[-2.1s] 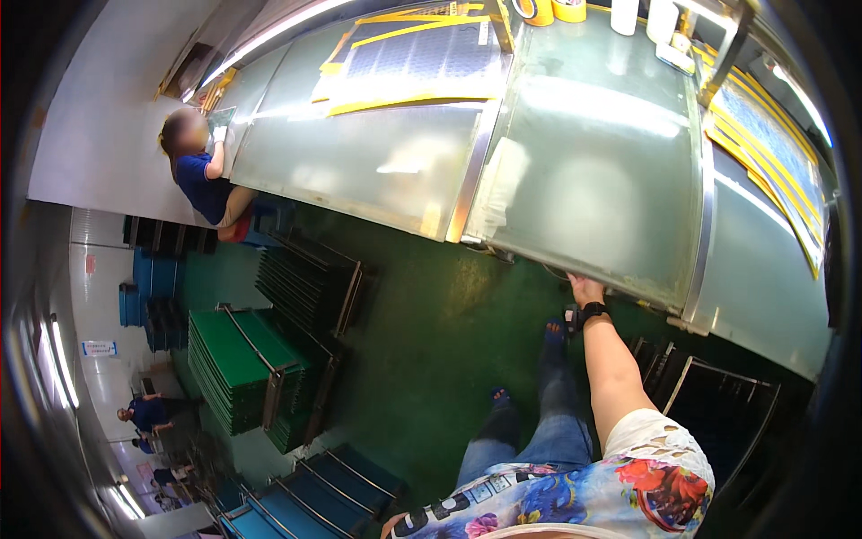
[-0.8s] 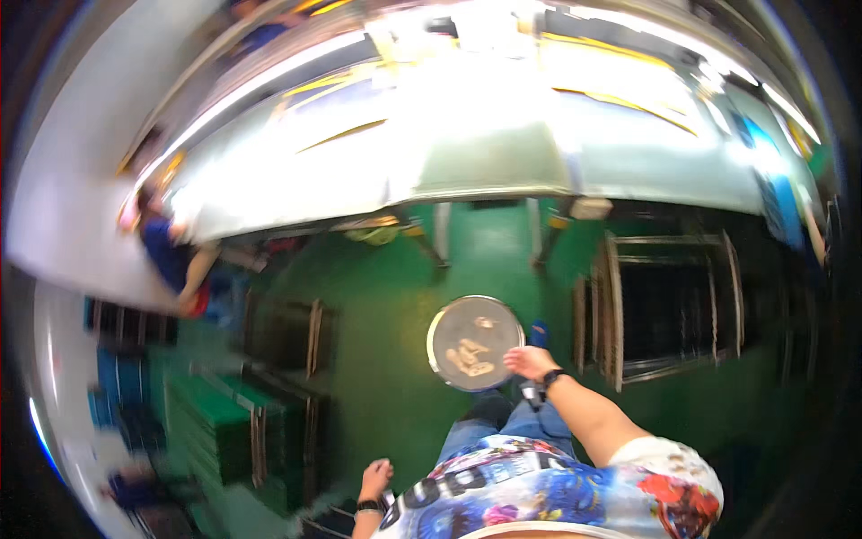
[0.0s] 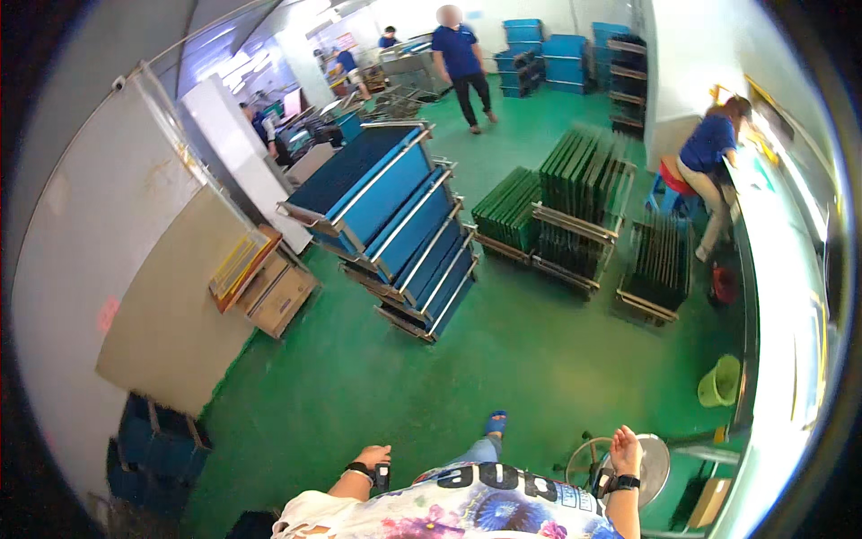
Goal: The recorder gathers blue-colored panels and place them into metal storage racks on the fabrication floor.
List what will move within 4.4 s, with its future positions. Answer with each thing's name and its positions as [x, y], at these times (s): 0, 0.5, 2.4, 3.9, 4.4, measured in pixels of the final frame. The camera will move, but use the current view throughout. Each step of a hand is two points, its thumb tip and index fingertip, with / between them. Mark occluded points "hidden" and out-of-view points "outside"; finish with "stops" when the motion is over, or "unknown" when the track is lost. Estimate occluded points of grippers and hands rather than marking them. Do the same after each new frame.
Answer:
metal rack of blue panels: [361, 185] [361, 185] [303, 223] [407, 488] [385, 495]
left hand: [389, 445]/[388, 450] [276, 315]/[291, 317] [284, 278]/[293, 278] [450, 409]/[449, 405] [442, 407]/[446, 418]
right hand: [629, 427]/[626, 428] [527, 199]/[524, 200] [307, 129]/[304, 135] [339, 526]/[341, 524] [334, 467]/[337, 467]

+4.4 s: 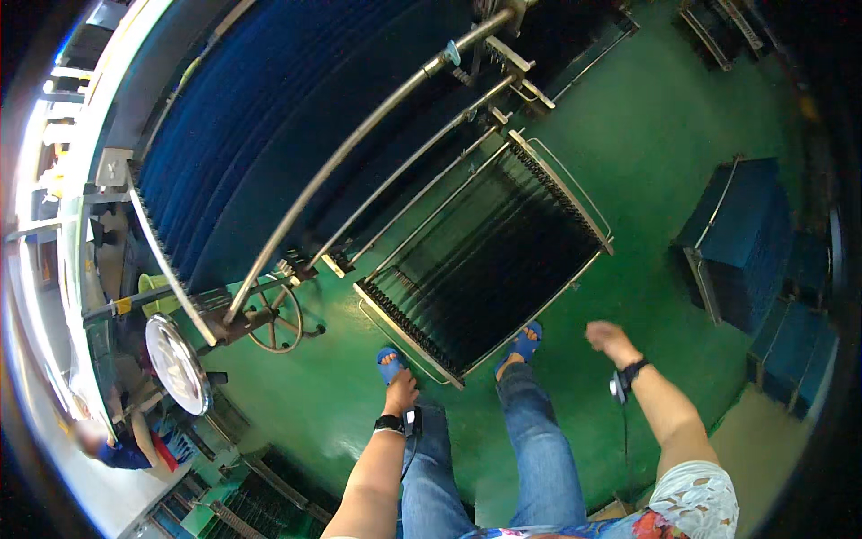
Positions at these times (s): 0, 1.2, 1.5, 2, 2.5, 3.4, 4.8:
metal rack of blue panels: outside outside outside outside outside outside [487, 255]
left hand: [412, 391]/[413, 372] [480, 469]/[483, 460] outside outside outside [419, 474]/[433, 466] [418, 359]/[424, 370]
right hand: [593, 333]/[589, 330] outside outside outside outside outside [627, 236]/[631, 216]

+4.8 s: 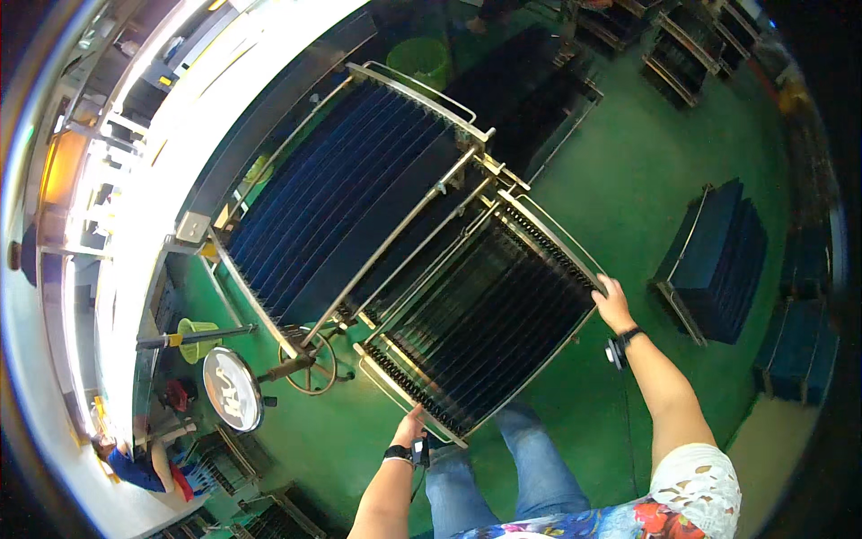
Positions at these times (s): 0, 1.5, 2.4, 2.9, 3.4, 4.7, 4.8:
metal rack of blue panels: [478, 317] [511, 498] stops
metal rack of blue panels: outside outside outside outside outside [534, 527] [554, 531]
left hand: [429, 402]/[434, 412] [509, 491]/[514, 489] outside outside outside outside/[454, 538] outside/[457, 535]
right hand: [605, 297]/[610, 279] outside outside outside outside [653, 453]/[661, 438] [654, 467]/[656, 458]

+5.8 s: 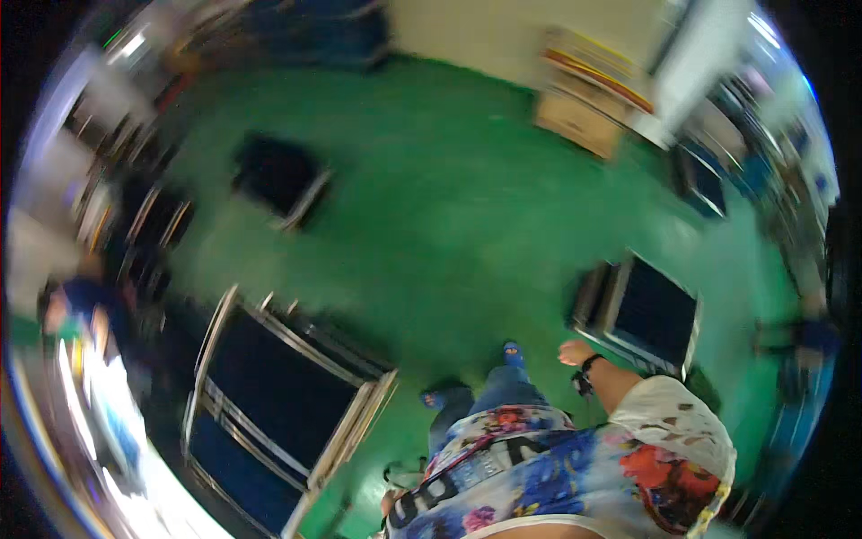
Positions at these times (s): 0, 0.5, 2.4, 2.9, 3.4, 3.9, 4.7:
two stacked racks of blue panels: [646, 317] [646, 317] [646, 317] [646, 317] [625, 305] [606, 298] [559, 338]
left hand: [406, 493]/[399, 493] [435, 375]/[439, 371] [359, 303]/[358, 300] [551, 306]/[539, 313] [558, 303]/[556, 313] [537, 295]/[537, 305] [471, 433]/[487, 431]
right hand: [551, 360]/[551, 358] [583, 397]/[581, 398] [617, 386]/[614, 388] [671, 370]/[678, 368] [675, 379]/[675, 369] [669, 364]/[669, 364] [643, 384]/[651, 385]

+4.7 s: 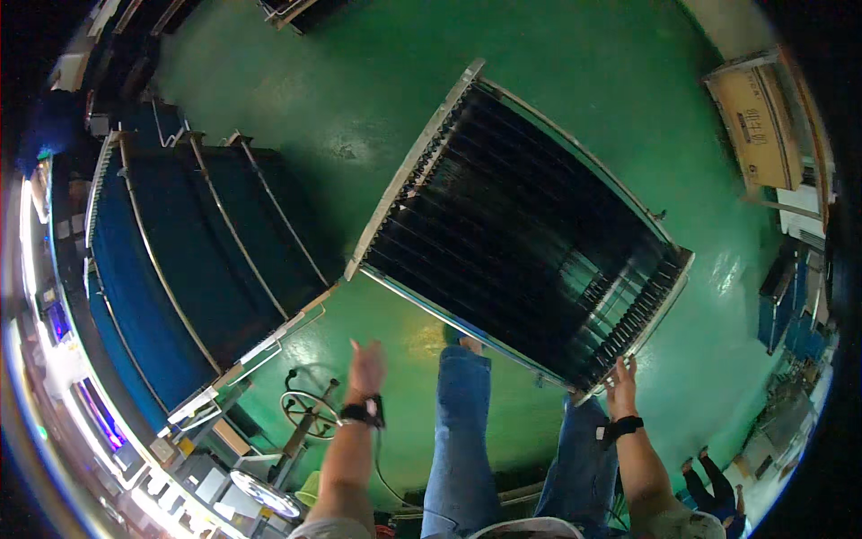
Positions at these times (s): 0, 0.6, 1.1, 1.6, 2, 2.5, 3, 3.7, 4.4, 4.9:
round metal stool: [265, 493] [265, 493] [265, 493] [265, 493] [265, 493] [265, 493] [265, 493] [265, 493] [288, 499] [297, 507]
two stacked racks of blue panels: [519, 229] [573, 227] [545, 237] [550, 221] [520, 210] [344, 182] [294, 138] stops
left hand: [350, 344]/[378, 341] [551, 363]/[565, 363] [531, 343]/[549, 337] [583, 335]/[593, 329] [522, 320]/[547, 313] [378, 282]/[394, 262] [450, 347]/[440, 343] [469, 490]/[481, 479] [333, 493]/[341, 485] [286, 499]/[290, 494]
right hand: [622, 356]/[629, 353] [690, 286]/[669, 287] [679, 287]/[671, 290] [686, 275]/[677, 285] [659, 261]/[651, 273] [517, 214]/[514, 222] [520, 202]/[513, 212] [593, 304]/[600, 310] [212, 506]/[216, 495] [119, 482]/[124, 477]

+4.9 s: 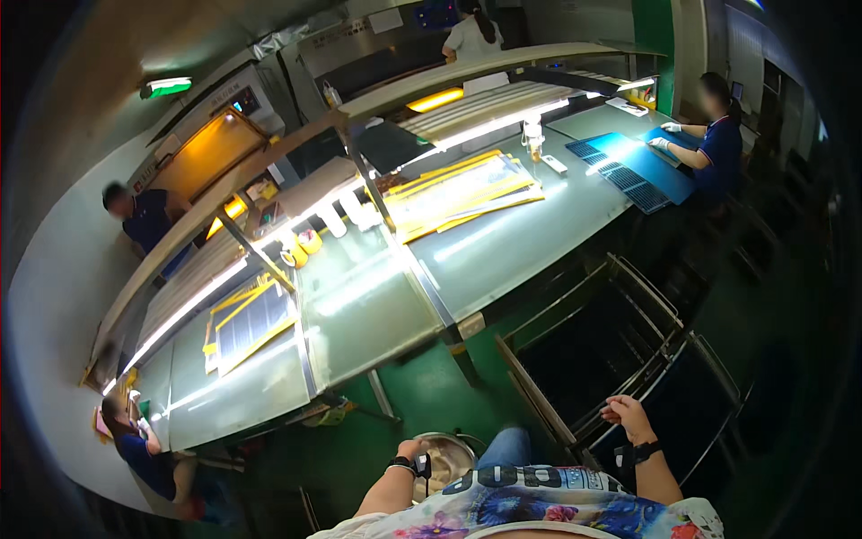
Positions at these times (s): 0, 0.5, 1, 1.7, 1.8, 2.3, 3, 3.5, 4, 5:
patterned blue panel: [391, 144] [391, 144] [391, 144] [493, 248] [493, 250] [489, 258] stops
left hand: [426, 439]/[423, 439] [385, 335]/[366, 321] [389, 347]/[375, 312] [389, 333]/[374, 296] [389, 332]/[374, 295] [388, 336]/[374, 300] [385, 327]/[378, 297] [315, 337]/[339, 322] [387, 298]/[413, 283] [406, 298]/[426, 301]
right hand: [618, 403]/[612, 403] [575, 291]/[567, 291] [441, 162]/[437, 169] [546, 296]/[547, 288] [547, 300]/[548, 292] [529, 318]/[529, 315] [608, 389]/[612, 390] [586, 320]/[584, 325] [583, 312]/[586, 312] [528, 273]/[528, 278]

